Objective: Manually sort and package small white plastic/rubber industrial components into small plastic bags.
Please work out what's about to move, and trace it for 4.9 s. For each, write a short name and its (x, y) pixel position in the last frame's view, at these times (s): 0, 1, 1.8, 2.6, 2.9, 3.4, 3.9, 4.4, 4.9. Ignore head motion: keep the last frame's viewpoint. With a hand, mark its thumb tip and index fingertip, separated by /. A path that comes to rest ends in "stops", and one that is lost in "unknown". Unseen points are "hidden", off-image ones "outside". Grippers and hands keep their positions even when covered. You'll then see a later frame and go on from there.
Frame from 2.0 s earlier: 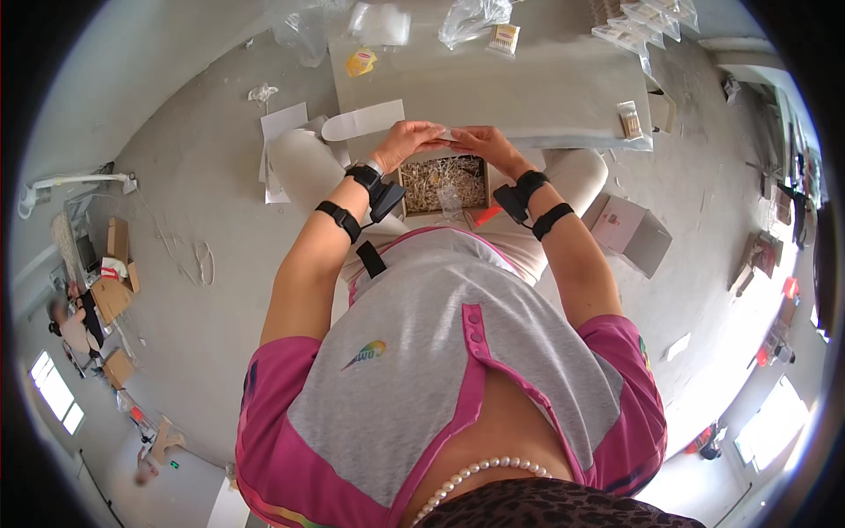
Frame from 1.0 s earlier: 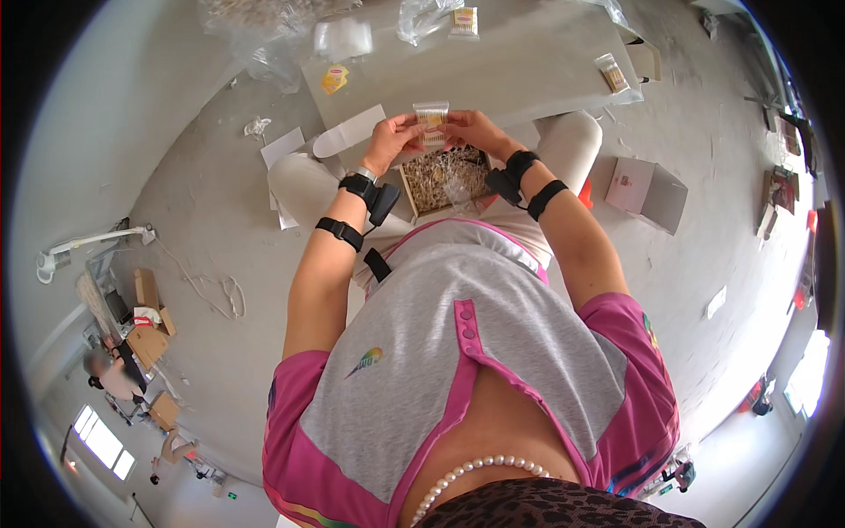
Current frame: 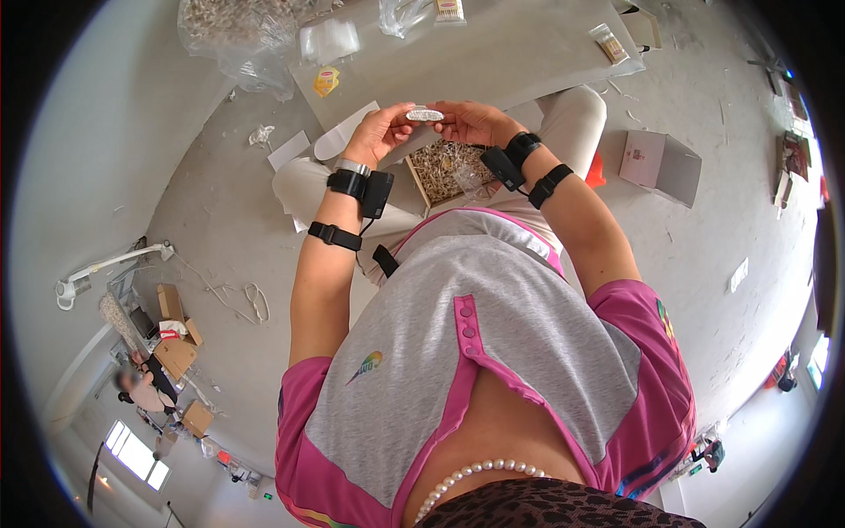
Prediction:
left hand: (410, 104)/(413, 107) (419, 121)/(417, 106) (415, 120)/(414, 113) (415, 120)/(415, 114) (416, 122)/(415, 117) (415, 117)/(413, 113) (413, 93)/(415, 91) (386, 98)/(375, 85) (400, 99)/(372, 82)
right hand: (434, 104)/(423, 111) (434, 118)/(430, 102) (432, 117)/(431, 112) (427, 121)/(427, 115) (437, 117)/(439, 113) (436, 118)/(443, 112) (425, 105)/(433, 102) (428, 106)/(435, 107) (428, 112)/(435, 112)

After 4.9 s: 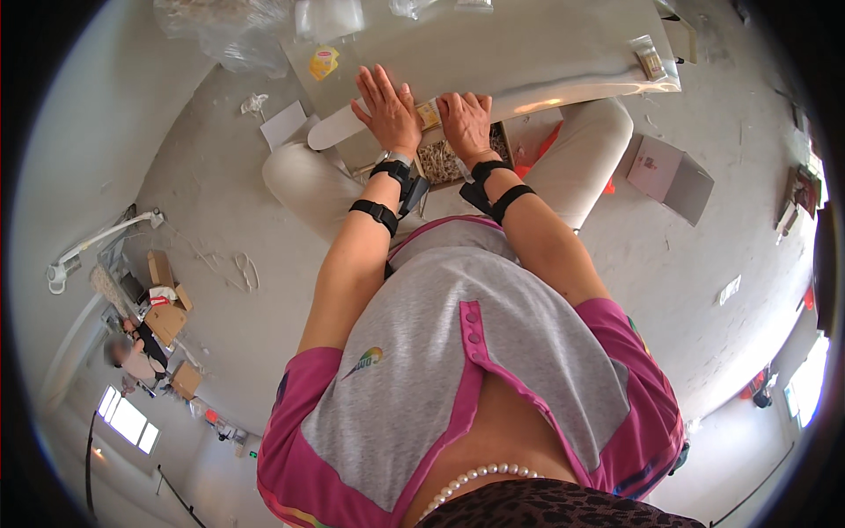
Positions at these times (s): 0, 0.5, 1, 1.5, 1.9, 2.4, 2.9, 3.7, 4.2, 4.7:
left hand: (407, 85)/(376, 64) (409, 92)/(383, 68) (408, 86)/(378, 63) (433, 85)/(411, 55) (433, 89)/(415, 59) unknown
right hand: (437, 102)/(444, 103) (442, 109)/(446, 109) (441, 104)/(445, 104) (440, 103)/(444, 103) (444, 107)/(446, 106) (447, 106)/(451, 78) (443, 105)/(438, 74) stops

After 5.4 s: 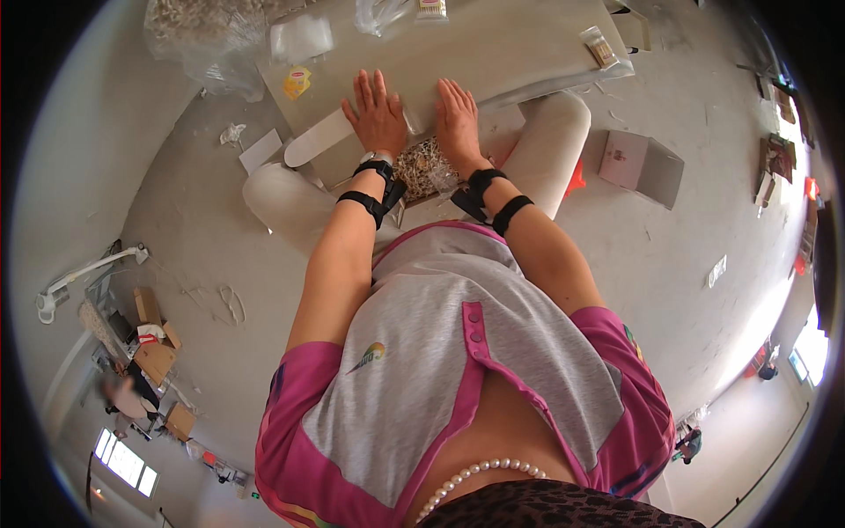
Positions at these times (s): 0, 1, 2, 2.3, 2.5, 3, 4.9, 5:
small labeled packet of cotton swabs: (417, 119) (404, 127) (408, 135) (408, 135) (408, 134) (394, 111) (400, 111) (400, 115)
left hand: (398, 95)/(379, 69) (396, 131)/(387, 116) (390, 124)/(388, 128) (391, 123)/(389, 128) (391, 123)/(389, 127) (398, 121)/(392, 111) (393, 116)/(397, 112) (393, 116)/(397, 112)
right hand: (439, 103)/(441, 81) (413, 135)/(409, 142) (421, 125)/(413, 135) (421, 125)/(415, 135) (422, 124)/(414, 134) (408, 120)/(403, 106) (410, 110)/(404, 104) (410, 112)/(403, 105)

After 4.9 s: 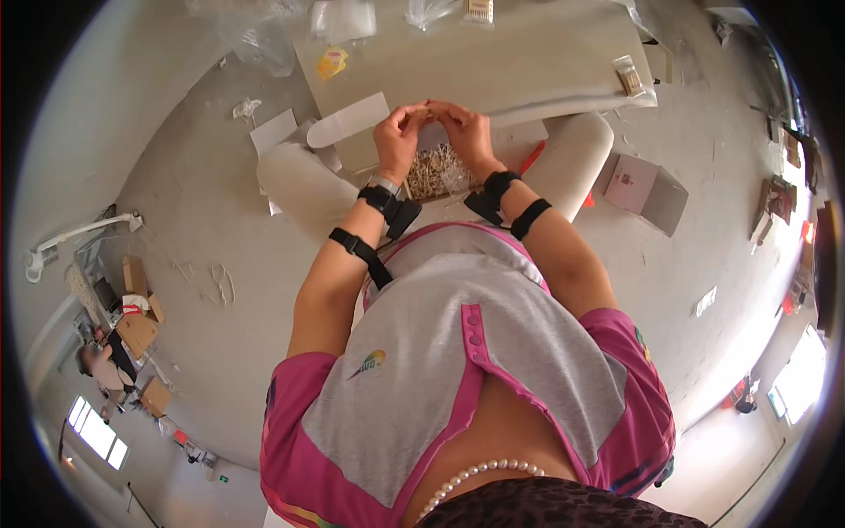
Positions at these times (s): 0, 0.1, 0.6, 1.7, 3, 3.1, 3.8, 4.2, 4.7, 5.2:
small labeled packet of cotton swabs: (429, 112) (428, 116) (428, 115) (438, 132) (554, 69) (568, 68) (605, 81) (601, 77) (611, 86) (611, 86)
left hand: (422, 116)/(426, 112) (422, 116)/(426, 113) (424, 118)/(427, 114) (428, 120)/(430, 110) (443, 101)/(425, 88) (443, 104)/(425, 90) (415, 118)/(401, 103) (400, 114)/(388, 102) (336, 32)/(325, 26) (333, 37)/(327, 32)
right hand: (439, 113)/(433, 106) (439, 115)/(433, 107) (438, 117)/(433, 112) (444, 101)/(441, 105) (553, 79)/(555, 76) (573, 77)/(575, 75) (607, 91)/(618, 92) (587, 78)/(599, 79) (467, 112)/(473, 107) (465, 112)/(473, 109)

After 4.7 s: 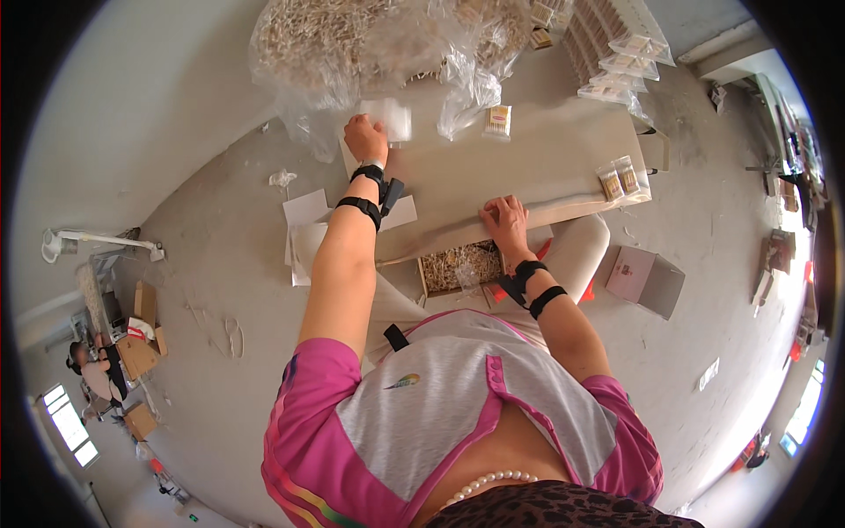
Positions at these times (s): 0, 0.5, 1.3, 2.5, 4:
small empty clear zip bag: hidden (369, 115) (390, 161) (410, 179) (427, 214)
left hand: (376, 123)/(367, 116) (373, 127)/(368, 122) (381, 144)/(378, 137) (392, 182)/(396, 180) (433, 226)/(428, 225)
right hand: (484, 212)/(490, 208) (482, 212)/(490, 209) (455, 182)/(455, 183) (443, 214)/(442, 205) (437, 221)/(437, 217)

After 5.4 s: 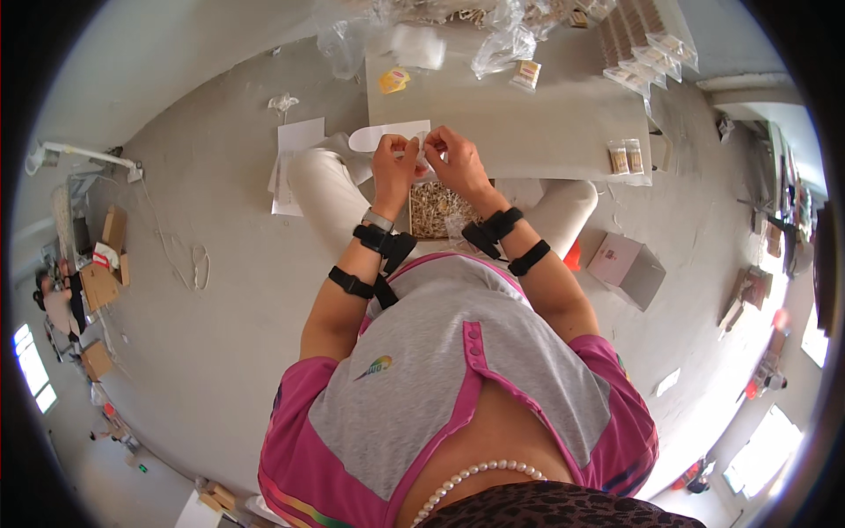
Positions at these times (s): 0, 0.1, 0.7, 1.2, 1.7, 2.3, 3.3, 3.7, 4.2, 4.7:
small empty clear zip bag: (421, 152) (419, 152) (386, 141) (345, 133) (336, 143) hidden hidden hidden hidden hidden
large clear plastic sack of cotton swabs: (429, 16) (429, 16) (429, 16) (429, 16) (429, 16) (429, 16) (429, 16) outside outside outside
left hand: (417, 140)/(409, 144) (411, 141)/(406, 145) (379, 147)/(374, 149) (352, 144)/(345, 146) (352, 151)/(347, 154) (376, 155)/(371, 153) (466, 99)/(452, 68) (533, 70)/(507, 37) (535, 82)/(501, 70) (565, 94)/(583, 81)
right hand: (427, 147)/(430, 142) (426, 146)/(429, 142) (397, 148)/(401, 142) (360, 132)/(362, 121) (354, 134)/(353, 131) (381, 130)/(374, 128) (496, 140)/(500, 122) (511, 136)/(519, 117) (504, 143)/(516, 120) (498, 145)/(510, 121)

